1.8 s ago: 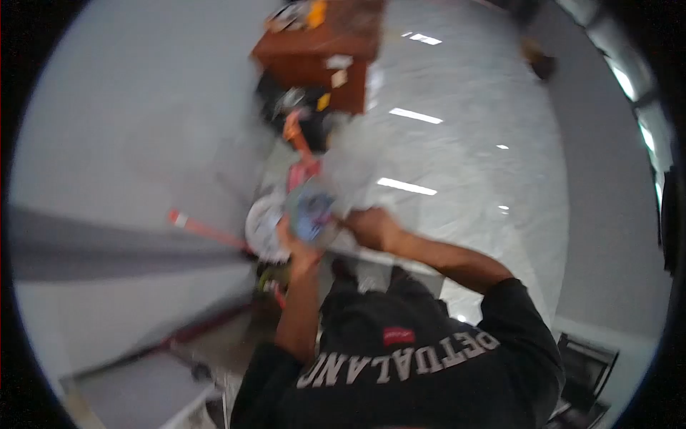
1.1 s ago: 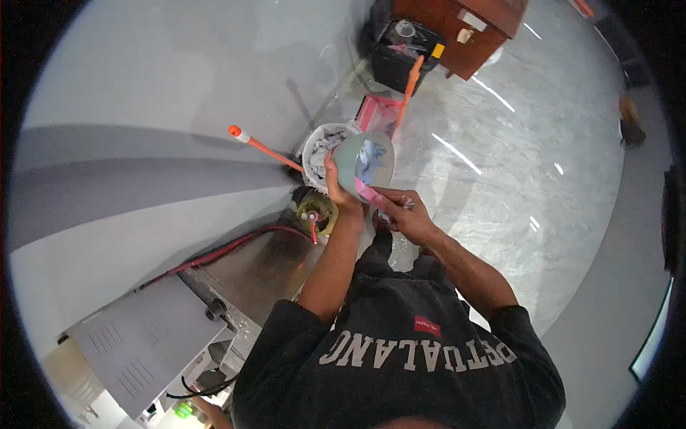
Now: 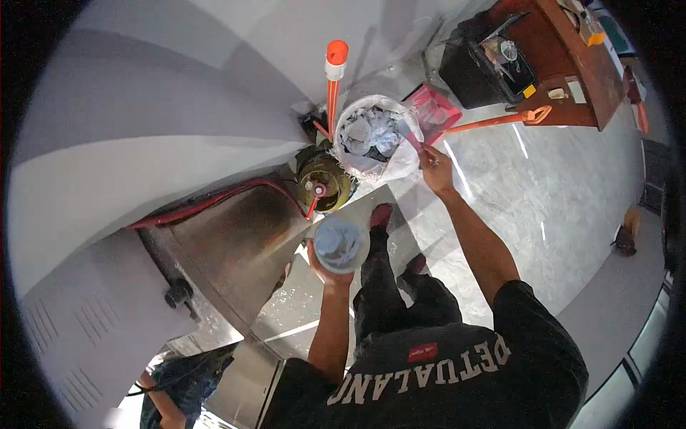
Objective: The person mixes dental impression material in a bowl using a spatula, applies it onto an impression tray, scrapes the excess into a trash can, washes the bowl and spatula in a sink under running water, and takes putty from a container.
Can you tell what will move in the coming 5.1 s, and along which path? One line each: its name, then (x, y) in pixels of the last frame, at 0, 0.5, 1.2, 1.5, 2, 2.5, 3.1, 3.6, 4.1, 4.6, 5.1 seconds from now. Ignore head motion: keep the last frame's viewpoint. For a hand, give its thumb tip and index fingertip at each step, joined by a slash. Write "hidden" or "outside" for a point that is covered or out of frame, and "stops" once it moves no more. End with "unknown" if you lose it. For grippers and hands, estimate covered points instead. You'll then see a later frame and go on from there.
translucent grey-green mixing bowl: (340, 243) (373, 228) (352, 208) (335, 232) (439, 266) (451, 420) outside outside (158, 411) (127, 370) (92, 334)
pink spatula: (413, 139) (392, 207) (402, 196) (422, 225) (452, 274) outside outside outside (159, 410) (125, 369) (89, 333)
left hand: (307, 243)/(327, 222) (331, 222)/(360, 200) (320, 212)/(338, 188) (305, 234)/(325, 210) (422, 251)/(453, 246) (466, 417)/(464, 418) outside outside (280, 428)/(282, 425) outside (196, 428)/(200, 422)
right hand: (420, 151)/(418, 145) (419, 241)/(412, 213) (414, 213)/(407, 197) (406, 156)/(399, 139) (453, 294)/(460, 272) outside outside outside (155, 414)/(154, 408) (122, 373)/(122, 365) (87, 338)/(86, 330)

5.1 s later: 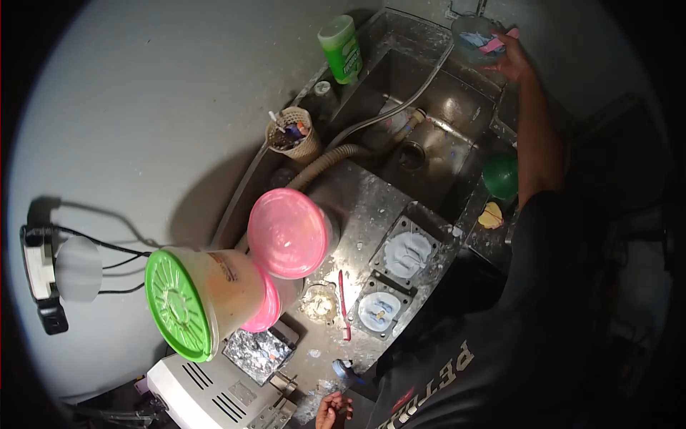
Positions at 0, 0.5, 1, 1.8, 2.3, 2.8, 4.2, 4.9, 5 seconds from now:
translucent grey-green mixing bowl: (477, 41) (470, 65) (414, 112) (395, 127) (408, 123) (415, 113) (401, 118) (410, 107) (413, 107)
pink spatula: (497, 42) (490, 63) (439, 110) (411, 142) (428, 139) (425, 117) (426, 124) (419, 127) (416, 114)
left hand: (328, 411)/(336, 396) (354, 374)/(355, 349) (413, 282)/(414, 262) (397, 139)/(394, 134) (395, 125)/(398, 129) (392, 101)/(406, 107) (399, 110)/(379, 119) (393, 97)/(386, 94) (393, 97)/(388, 95)
right hand: (495, 30)/(487, 28) (486, 52)/(476, 54) (429, 101)/(425, 106) (431, 102)/(427, 96) (402, 107)/(409, 102) (433, 114)/(423, 111) (439, 119)/(430, 118) (437, 133)/(413, 119) (441, 125)/(422, 112)

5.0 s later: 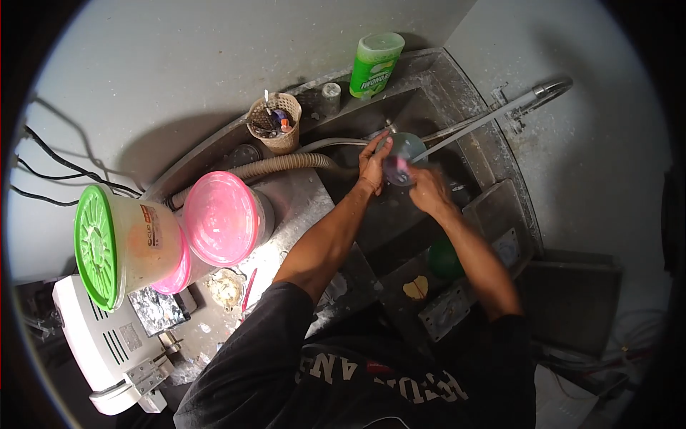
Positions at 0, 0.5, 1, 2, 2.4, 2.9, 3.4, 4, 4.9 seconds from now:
translucent grey-green mixing bowl: (404, 158) (395, 152) (403, 159) (388, 162) (411, 151) (415, 145) (405, 143) (395, 176) (458, 209)
pink spatula: (403, 165) (404, 163) (407, 179) (424, 135) (402, 166) (424, 150) (409, 168) (408, 145) (519, 119)
left hand: (391, 139)/(389, 132) (370, 130)/(379, 131) (381, 135)/(397, 148) (366, 143)/(383, 152) (377, 139)/(404, 137) (374, 141)/(404, 134) (379, 133)/(405, 131) (377, 166)/(396, 164) (456, 240)/(478, 201)
right hand: (420, 188)/(410, 166) (422, 182)/(416, 170) (415, 184)/(410, 179) (432, 156)/(433, 157) (409, 178)/(410, 175) (426, 178)/(430, 166) (419, 181)/(410, 165) (420, 148)/(418, 147) (538, 131)/(530, 123)

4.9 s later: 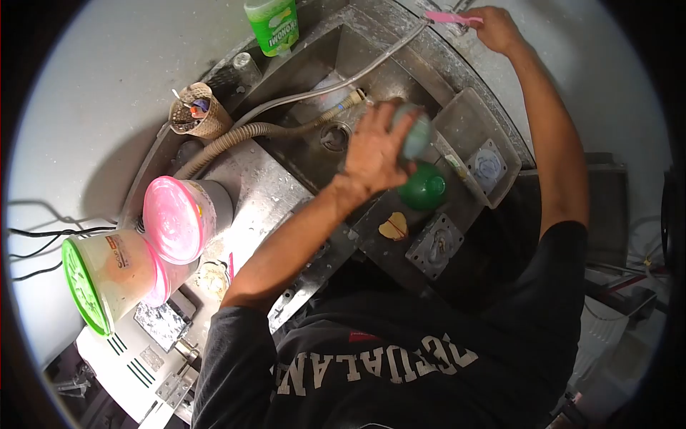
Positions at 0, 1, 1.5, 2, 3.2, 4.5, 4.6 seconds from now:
translucent grey-green mixing bowl: (411, 131) (420, 192) stops
pink spatula: (452, 18) (188, 119) (188, 119) (188, 119) hidden hidden hidden
left hand: (410, 164)/(420, 112) (382, 169)/(381, 136) (297, 94)/(292, 89) (219, 303)/(203, 268) (241, 410)/(243, 407) (146, 382)/(150, 377) (144, 379)/(150, 373)
right hand: (479, 26)/(467, 20) (187, 112)/(177, 93) (230, 170)/(220, 149) (420, 7)/outside (166, 428)/outside outside outside

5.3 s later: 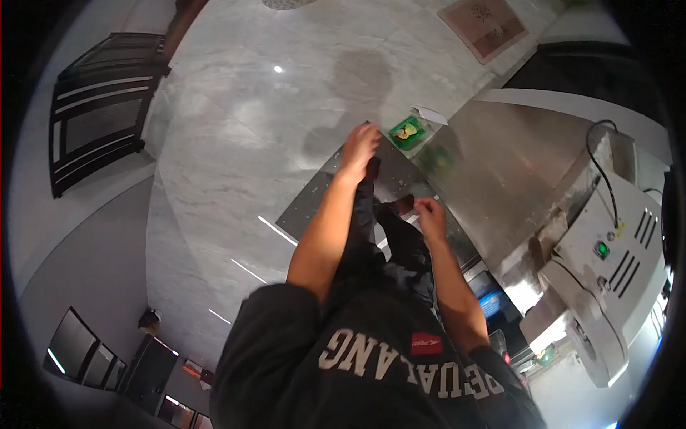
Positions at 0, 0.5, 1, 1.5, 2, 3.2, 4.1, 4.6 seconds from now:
yellow dental cast: (409, 130) (409, 130) (403, 140) (395, 152) (378, 160) (384, 158) (389, 163) (331, 197)
pale yellow dental arch cast: (401, 135) (401, 135) (401, 135) (401, 135) (401, 135) hidden (400, 137) (351, 171)
left hand: (375, 128)/(377, 127) (379, 172)/(382, 174) (393, 156)/(395, 157) (383, 152)/(376, 153) (377, 153)/(380, 156) (385, 151)/(388, 153) (385, 151)/(389, 156) (326, 176)/(332, 179)
right hand: (417, 204)/(415, 202) (407, 148)/(408, 147) (409, 135)/(410, 131) (397, 146)/(395, 146) (402, 134)/(404, 129) (396, 135)/(403, 130) (396, 128)/(399, 135) (336, 181)/(345, 187)

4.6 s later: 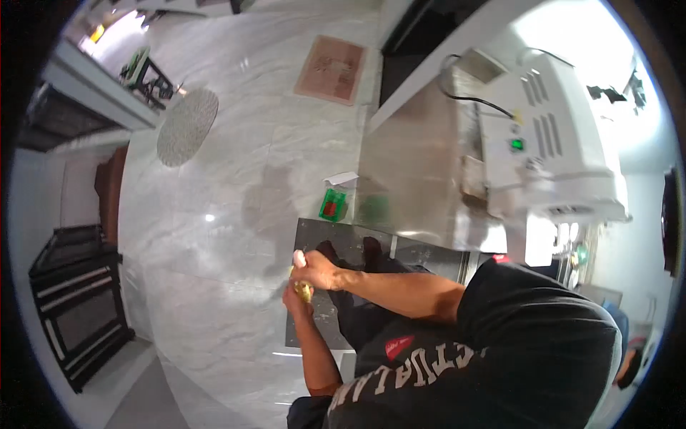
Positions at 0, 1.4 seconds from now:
yellow dental cast: (304, 292) (458, 286)
pale yellow dental arch cast: (299, 260) (540, 208)
left hand: (291, 278)/(296, 278) (458, 268)/(452, 266)
right hand: (293, 273)/(303, 274) (541, 215)/(543, 208)

